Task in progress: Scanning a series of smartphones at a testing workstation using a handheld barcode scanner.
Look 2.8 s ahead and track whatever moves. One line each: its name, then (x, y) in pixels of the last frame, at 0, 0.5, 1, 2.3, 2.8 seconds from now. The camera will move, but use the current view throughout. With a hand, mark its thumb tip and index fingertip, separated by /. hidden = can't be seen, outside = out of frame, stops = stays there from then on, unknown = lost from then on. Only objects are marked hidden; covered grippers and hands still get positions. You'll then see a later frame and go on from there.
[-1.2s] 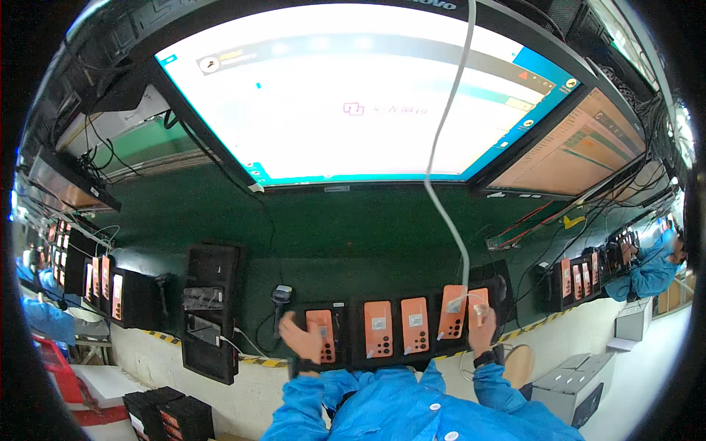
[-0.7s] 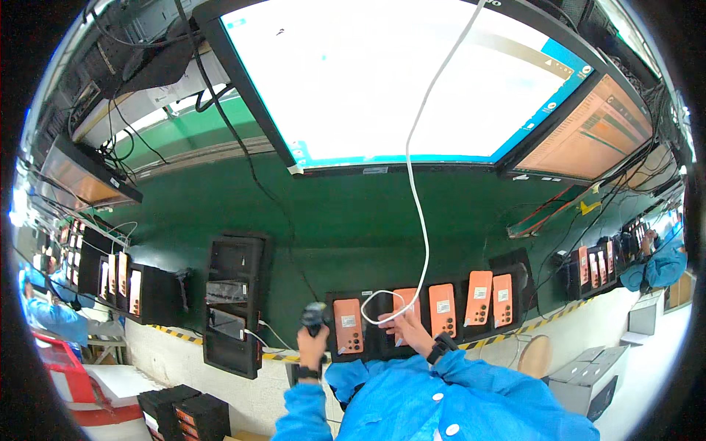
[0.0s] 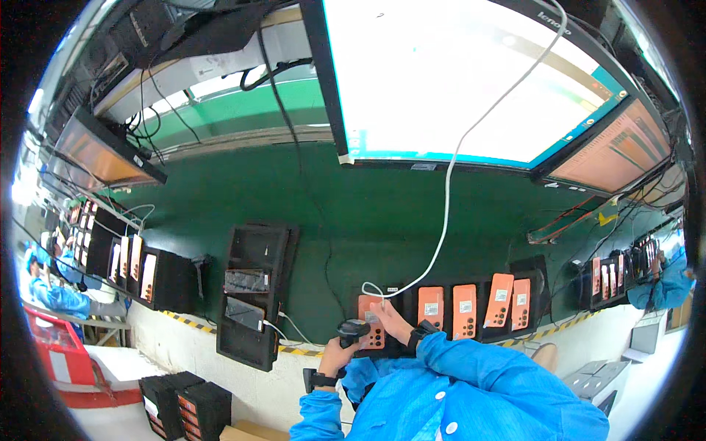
black handheld barcode scanner: (351, 333) (328, 294) stops
orange smartphone: (372, 322) (369, 323) (378, 326) (372, 308) (371, 313)
white USB cable: (450, 171) (448, 155) (469, 156) (413, 132) (413, 132)
left hand: (358, 344)/(352, 344) (345, 305)/(330, 289) (379, 322)/(377, 314) (371, 292)/(360, 285) (411, 341)/(395, 319)
right hand: (372, 304)/(370, 305) (373, 315)/(381, 304) (392, 303)/(386, 308) (434, 336)/(438, 320) (465, 390)/(468, 384)

